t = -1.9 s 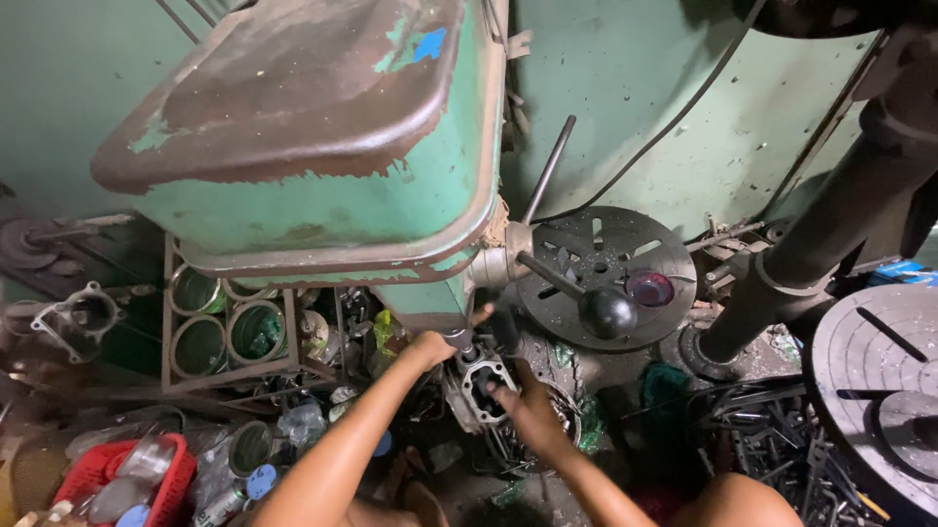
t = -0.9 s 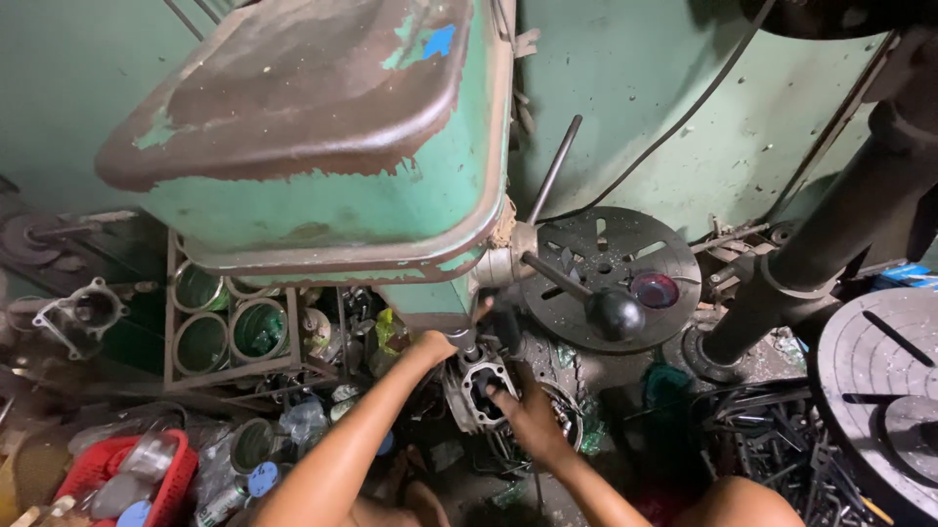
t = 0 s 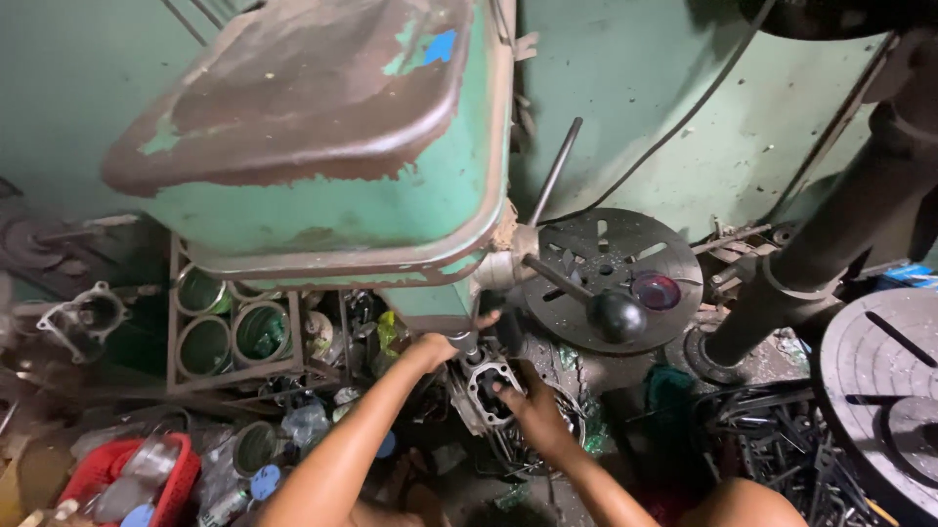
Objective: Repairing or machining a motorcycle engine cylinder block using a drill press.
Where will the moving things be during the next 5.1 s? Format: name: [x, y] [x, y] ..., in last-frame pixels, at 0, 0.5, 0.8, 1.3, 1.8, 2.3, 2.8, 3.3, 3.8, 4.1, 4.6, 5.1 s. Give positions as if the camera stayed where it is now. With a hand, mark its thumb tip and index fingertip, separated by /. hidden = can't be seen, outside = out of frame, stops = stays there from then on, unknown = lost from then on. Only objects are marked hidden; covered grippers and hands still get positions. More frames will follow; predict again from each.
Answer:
left hand: [485, 317]/[468, 314] [478, 335]/[454, 329] [484, 322]/[459, 307] [475, 327]/[449, 313] [490, 315]/[472, 308] [489, 313]/[467, 299] [494, 318]/[464, 294] [434, 281]/[463, 304] [498, 320]/[470, 303] [499, 319]/[472, 294] [468, 298]/[468, 300] [494, 319]/[475, 313]

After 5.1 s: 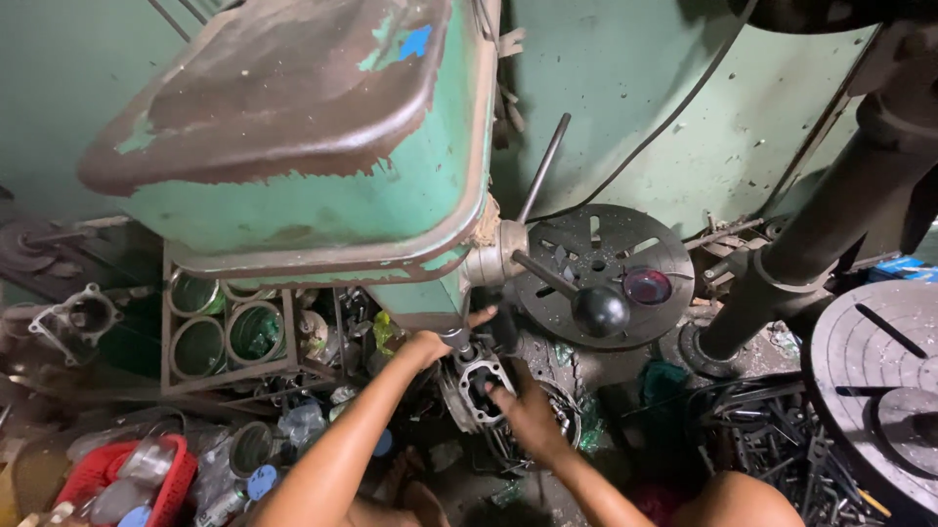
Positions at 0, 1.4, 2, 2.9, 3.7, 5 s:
left hand: [490, 315]/[471, 309] [492, 311]/[472, 302] [491, 310]/[470, 296] [486, 310]/[463, 299] [490, 316]/[467, 298] [481, 310]/[456, 297]

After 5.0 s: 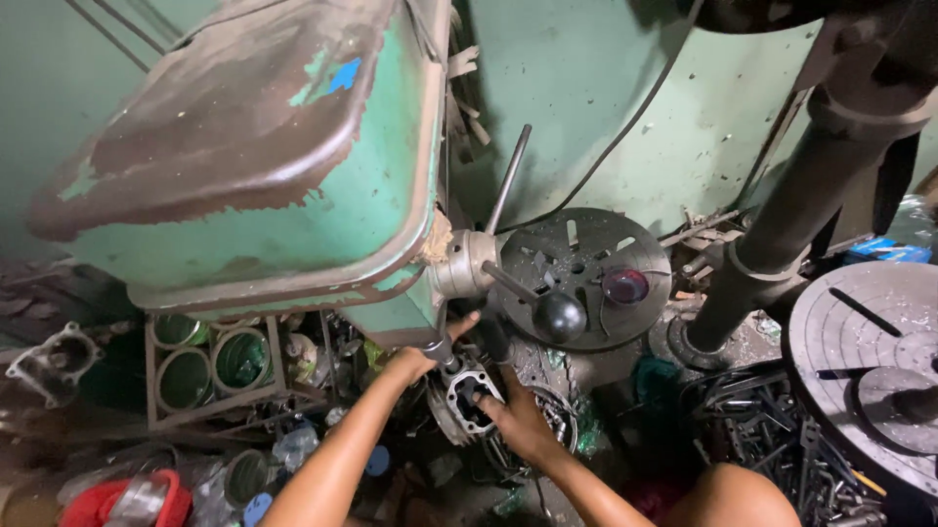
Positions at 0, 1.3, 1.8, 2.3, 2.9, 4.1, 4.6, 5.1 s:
left hand: [469, 319]/[444, 307] [472, 315]/[448, 307] [473, 318]/[460, 326] [467, 315]/[443, 322] [472, 314]/[449, 327] [455, 326]/[453, 313] [452, 320]/[456, 303] [455, 322]/[458, 312]

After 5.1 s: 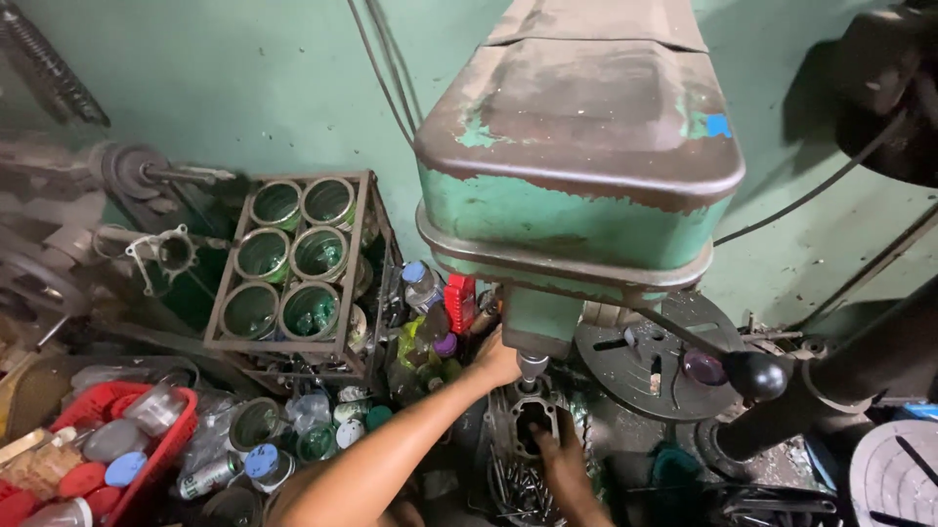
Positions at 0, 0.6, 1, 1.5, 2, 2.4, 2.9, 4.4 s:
long steel wrench: hidden hidden hidden hidden hidden [742, 516] outside [445, 478]
left hand: [537, 347]/[539, 338] [537, 343]/[533, 339] [466, 256]/[470, 251] [459, 256]/[453, 244] [503, 381]/[529, 396] [498, 388]/[510, 382] [494, 391]/[520, 383] [505, 392]/[528, 391]
right hand: [539, 430]/[549, 406] [544, 434]/[557, 408] [543, 429]/[545, 408] [544, 432]/[545, 414] [580, 432]/[595, 413] [791, 476]/[721, 470] [628, 492]/[583, 480] [585, 425]/[558, 409]

